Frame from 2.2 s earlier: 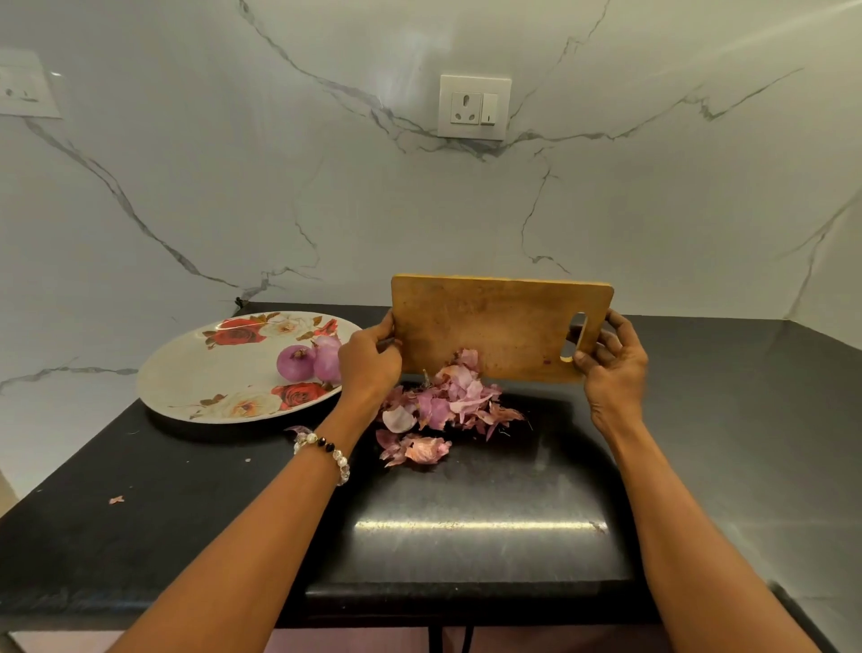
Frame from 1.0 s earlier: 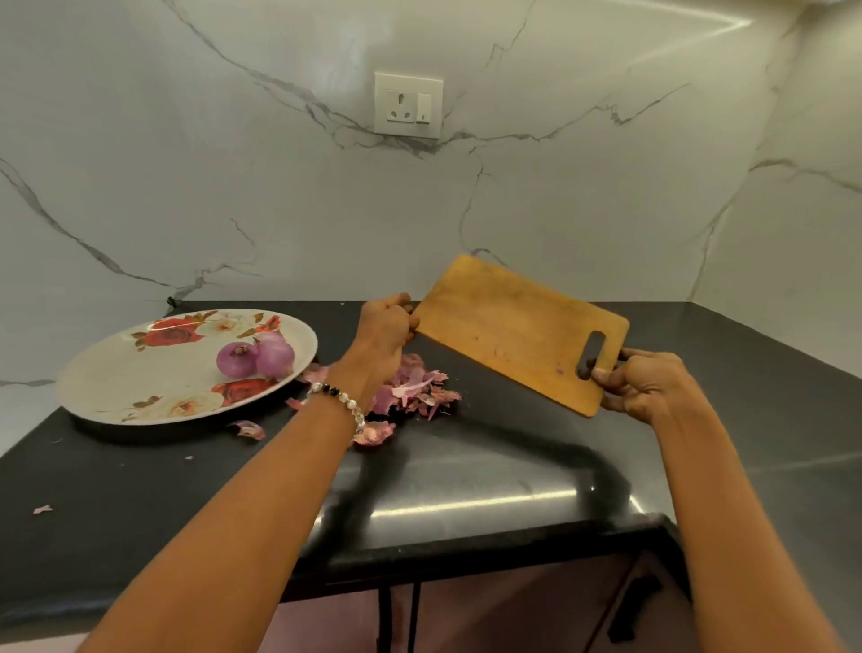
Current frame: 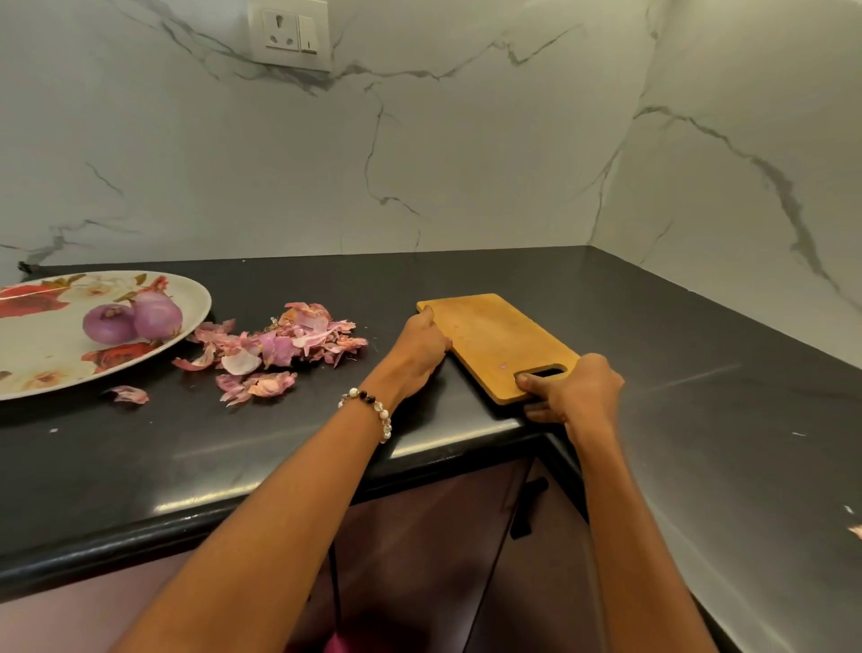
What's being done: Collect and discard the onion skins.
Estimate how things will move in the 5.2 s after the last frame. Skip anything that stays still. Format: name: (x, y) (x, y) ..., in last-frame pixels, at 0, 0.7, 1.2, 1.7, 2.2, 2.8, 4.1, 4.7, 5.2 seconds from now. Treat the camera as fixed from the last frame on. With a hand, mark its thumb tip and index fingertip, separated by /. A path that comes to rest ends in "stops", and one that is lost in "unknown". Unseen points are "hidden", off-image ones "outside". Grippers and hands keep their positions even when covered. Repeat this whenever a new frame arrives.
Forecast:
pile of onion skins: (276, 346) (276, 346) (285, 337) (292, 335) (291, 335) (293, 320) outside outside outside
left hand: (447, 350)/(434, 317) (245, 346)/(197, 341) (283, 320)/(271, 323) (261, 305)/(244, 308) (276, 284)/(280, 305) (252, 294)/(290, 294) outside outside outside
right hand: (516, 382)/(548, 390) (340, 341)/(365, 323) (303, 299)/(302, 318) (313, 288)/(311, 311) (299, 285)/(284, 315) (302, 288)/(287, 297) outside outside outside

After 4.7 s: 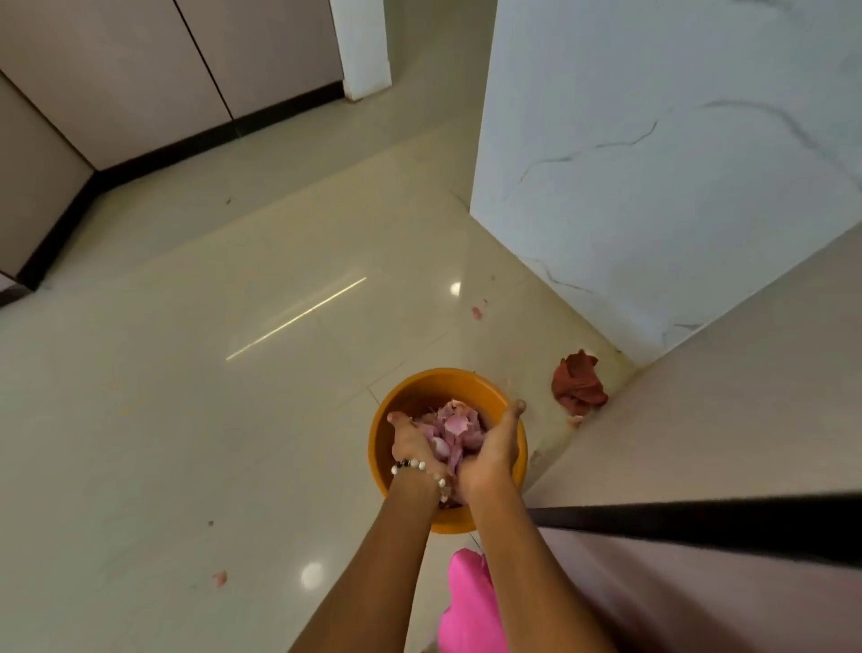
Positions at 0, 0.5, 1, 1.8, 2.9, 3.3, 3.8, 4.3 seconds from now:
left hand: (403, 408)/(438, 427) (410, 437)/(422, 437) (374, 361)/(400, 345) unknown
right hand: (527, 402)/(474, 411) (498, 440)/(485, 444) (529, 424)/(487, 422) unknown

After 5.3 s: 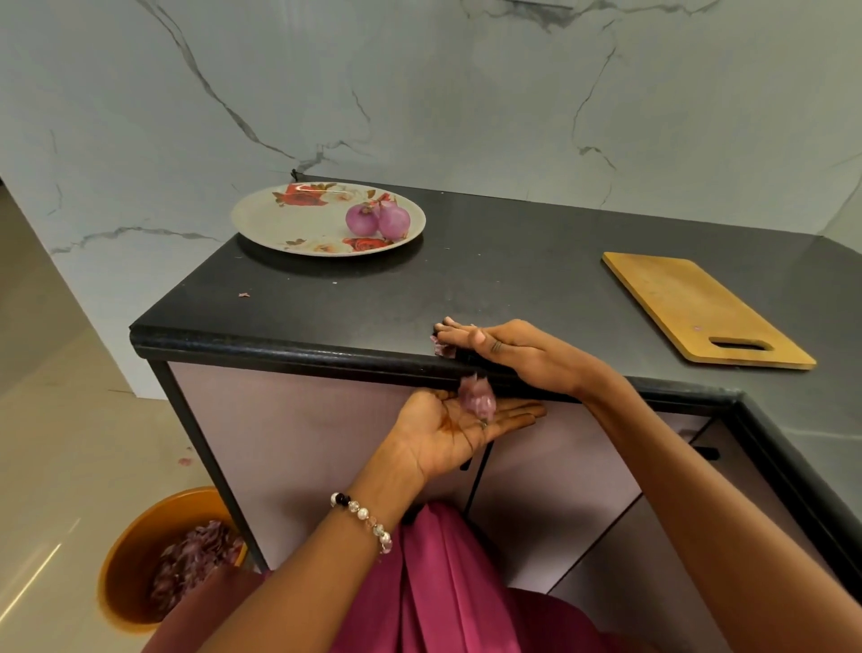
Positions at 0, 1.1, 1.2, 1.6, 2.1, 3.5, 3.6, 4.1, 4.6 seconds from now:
small bunch of onion skin scraps: (475, 394) (444, 402) (439, 404) (337, 449) (133, 547) hidden hidden hidden hidden
left hand: (468, 373)/(516, 395) (458, 378)/(493, 375) (452, 384)/(481, 372) (343, 427)/(361, 421) (131, 529)/(140, 526) (123, 520)/(111, 521) (104, 500)/(104, 499) (158, 254)/(183, 270) (523, 259)/(522, 261)
right hand: (467, 340)/(441, 339) (467, 373)/(453, 348) (454, 390)/(442, 357) (393, 409)/(368, 404) (169, 510)/(148, 516) (149, 503)/(148, 502) (133, 505)/(131, 498) (266, 377)/(249, 362) (656, 301)/(663, 294)

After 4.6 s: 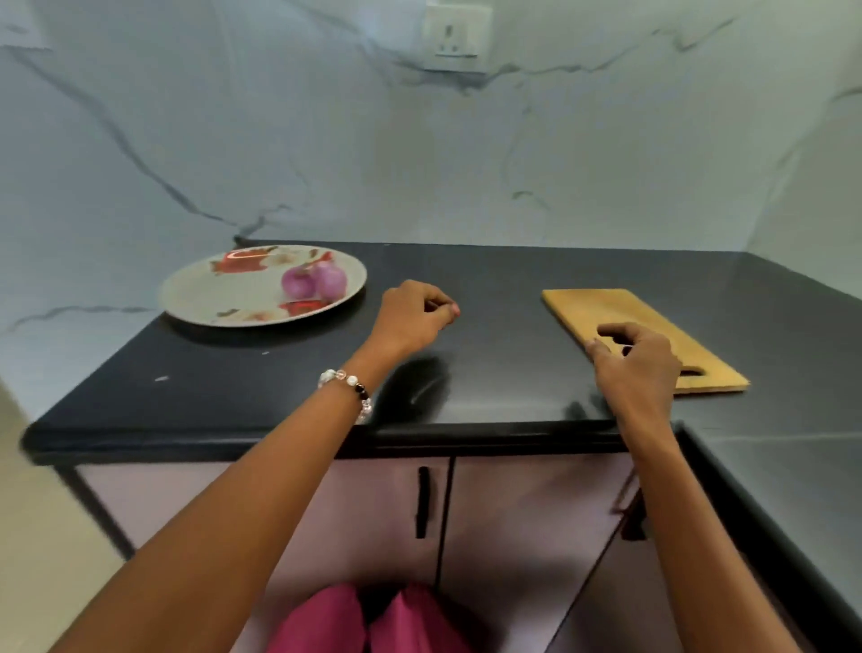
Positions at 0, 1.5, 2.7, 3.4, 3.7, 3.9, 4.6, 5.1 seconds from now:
wooden cutting board: (640, 331) (447, 333) (438, 328) stops
peeled purple onion: (298, 283) (298, 283) (300, 279) (409, 324) (406, 328) stops
large peeled purple onion: (330, 281) (330, 281) (327, 275) (462, 321) (463, 322) (465, 324) stops
small pale peeled onion: hidden hidden (325, 268) (325, 268) (325, 268) (325, 268) (326, 272) (358, 256)
left hand: (456, 310)/(456, 311) (371, 325)/(352, 310) (305, 289)/(294, 260) (427, 327)/(405, 304) (424, 334)/(403, 302) (420, 338)/(404, 297) (276, 256)/(276, 255) (288, 265)/(287, 259)
right hand: (589, 339)/(596, 331) (512, 354)/(521, 333) (316, 289)/(338, 278) (446, 347)/(460, 308) (445, 353)/(459, 302) (438, 340)/(455, 284) (319, 285)/(317, 252) (350, 268)/(351, 246)

